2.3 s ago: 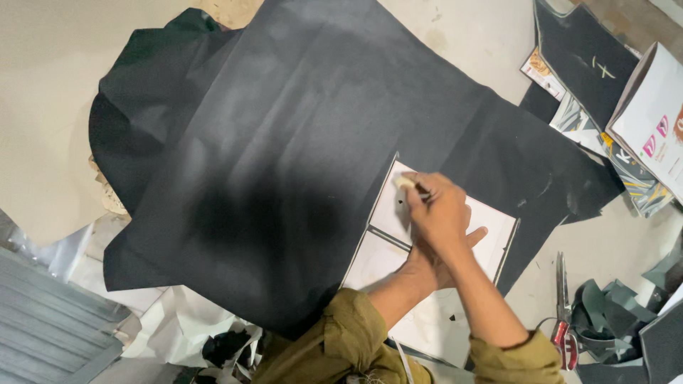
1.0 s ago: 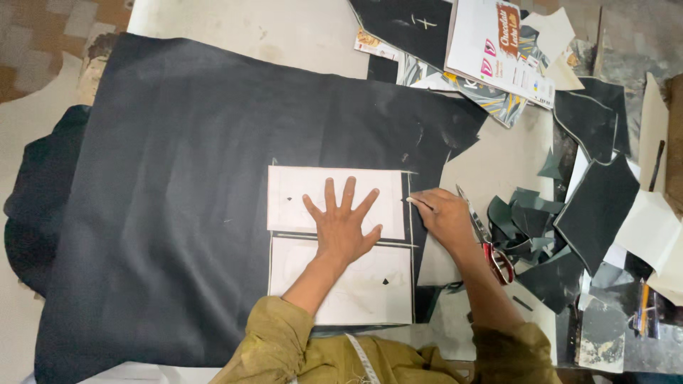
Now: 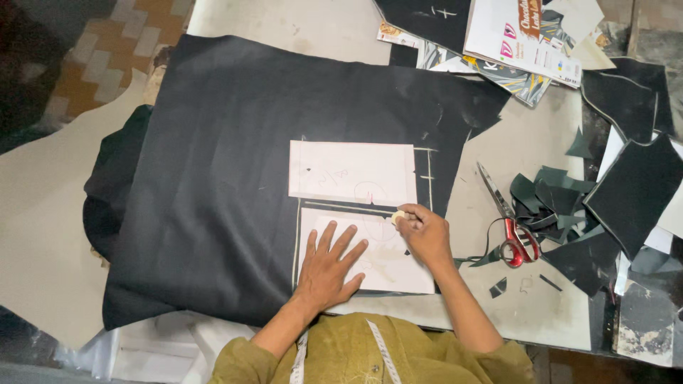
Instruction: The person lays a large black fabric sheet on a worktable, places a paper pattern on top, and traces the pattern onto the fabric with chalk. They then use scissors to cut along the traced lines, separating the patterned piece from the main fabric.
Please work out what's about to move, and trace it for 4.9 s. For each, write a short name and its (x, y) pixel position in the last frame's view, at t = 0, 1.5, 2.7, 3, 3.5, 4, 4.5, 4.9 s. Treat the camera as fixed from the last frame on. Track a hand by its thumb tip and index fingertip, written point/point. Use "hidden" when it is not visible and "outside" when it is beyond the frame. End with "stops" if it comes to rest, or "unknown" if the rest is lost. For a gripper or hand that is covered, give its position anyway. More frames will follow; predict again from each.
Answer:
narrower white paper pattern: (352, 173) (352, 173) (368, 195) (362, 193) (342, 165) (321, 136) (314, 124) (306, 122)
wider white paper pattern: (367, 252) (370, 256) (369, 249) (375, 251) (417, 248) (342, 181) (342, 174) (335, 172)
pale yellow tailor's chalk: (399, 218) (449, 235) (431, 242) (432, 238) (430, 243) (399, 253) (343, 241) (337, 236)
left hand: (362, 276)/(365, 241) (330, 202)/(313, 168) (324, 216)/(315, 204) (325, 217)/(317, 214) unknown
right hand: (399, 219)/(400, 210) (451, 236)/(453, 229) (433, 241)/(435, 237) (433, 239)/(439, 235) (431, 244)/(433, 242) (400, 255)/(406, 245) (342, 246)/(346, 234) (337, 242)/(342, 230)

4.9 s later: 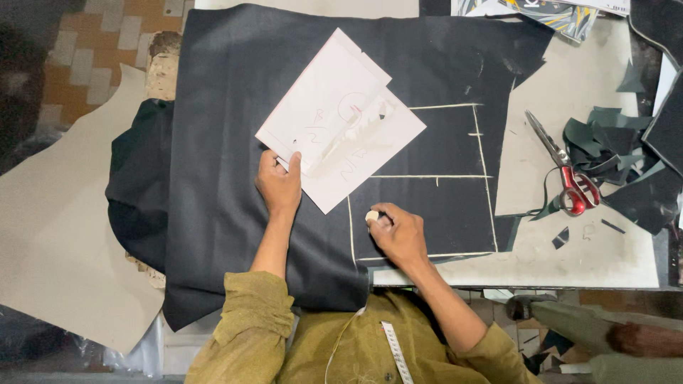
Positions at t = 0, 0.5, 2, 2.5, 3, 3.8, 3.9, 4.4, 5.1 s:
narrower white paper pattern: (318, 96) (276, 86) (362, 9) (612, 13) (604, 78) (618, 92) stops
wider white paper pattern: (359, 147) (329, 124) (405, 77) outside outside outside stops
pale yellow tailor's chalk: (371, 217) (375, 192) (511, 276) (550, 330) (619, 226) (635, 196) stops
red-handled scissors: (565, 169) (565, 169) (565, 169) (565, 169) (565, 169) (596, 178) (595, 193) (570, 325) (539, 287)
left hand: (297, 156)/(284, 153) (277, 154)/(264, 158) (347, 111)/(305, 85) (523, 83)/(494, 10) (565, 115)/(514, 87) (445, 192)/(440, 157) (444, 192)/(439, 157) (447, 187)/(437, 153) (447, 193)/(438, 159)
right hand: (372, 222)/(375, 209) (377, 199)/(379, 187) (508, 277)/(508, 268) (551, 317)/(548, 311) (603, 224)/(606, 212) (577, 197)/(577, 200) (580, 222)/(576, 223) (570, 315)/(557, 336) (535, 304)/(520, 324)

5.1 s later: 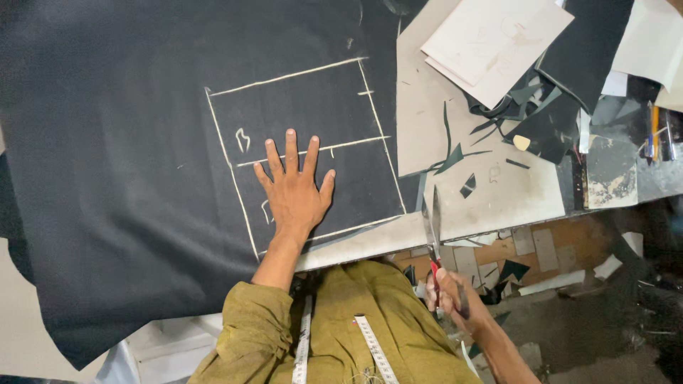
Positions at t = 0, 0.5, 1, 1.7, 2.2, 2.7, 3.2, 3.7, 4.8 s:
red-handled scissors: (434, 256) (439, 281) (431, 261) (423, 248) (412, 237) (408, 231) (405, 237) (402, 233) (387, 202)
left hand: (331, 174)/(314, 139) (383, 224)/(382, 187) (377, 223)/(382, 206) (377, 222)/(383, 205) (376, 223)/(383, 209) (373, 207)/(372, 187) (343, 155)/(330, 114) (341, 151)/(328, 110) (334, 154)/(319, 112)
right hand: (440, 272)/(431, 292) (468, 284)/(447, 312) (430, 271)/(429, 292) (413, 263)/(427, 285) (407, 248)/(416, 270) (401, 243)/(411, 265) (401, 240)/(412, 261) (399, 233)/(415, 258) (382, 192)/(402, 221)

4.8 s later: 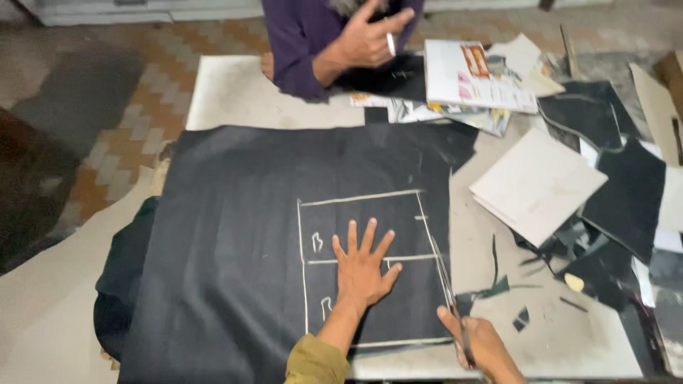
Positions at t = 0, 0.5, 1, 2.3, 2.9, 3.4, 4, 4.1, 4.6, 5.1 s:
red-handled scissors: (454, 307) (456, 292) (454, 292) (439, 246) (449, 234) (459, 196) (451, 189) (449, 187) (443, 186) (427, 188)
right hand: (439, 305)/(460, 339) (440, 295)/(455, 326) (440, 288)/(458, 317) (426, 240)/(438, 270) (449, 235)/(467, 261) (461, 186)/(489, 204) (454, 185)/(482, 190) (454, 187)/(480, 188) (451, 196)/(472, 189) (439, 202)/(458, 191)

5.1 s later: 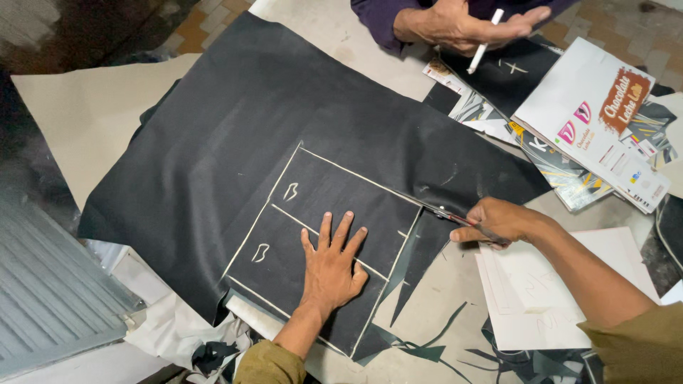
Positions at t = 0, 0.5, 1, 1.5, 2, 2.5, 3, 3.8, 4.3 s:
red-handled scissors: (450, 215) (428, 207) (404, 195) (385, 186) (384, 185) (370, 185) (352, 177) outside outside
left hand: (357, 265)/(362, 229) (355, 266)/(360, 229) (353, 268)/(357, 230) (354, 267)/(359, 229) (360, 268)/(362, 229) (354, 271)/(356, 234) (355, 277)/(357, 239) (354, 277)/(365, 239) (338, 274)/(378, 253)
right hand: (450, 238)/(483, 242) (420, 225)/(451, 231) (396, 213)/(428, 217) (381, 203)/(414, 206) (379, 197)/(409, 202) (364, 197)/(394, 200) (347, 191)/(377, 192) outside outside

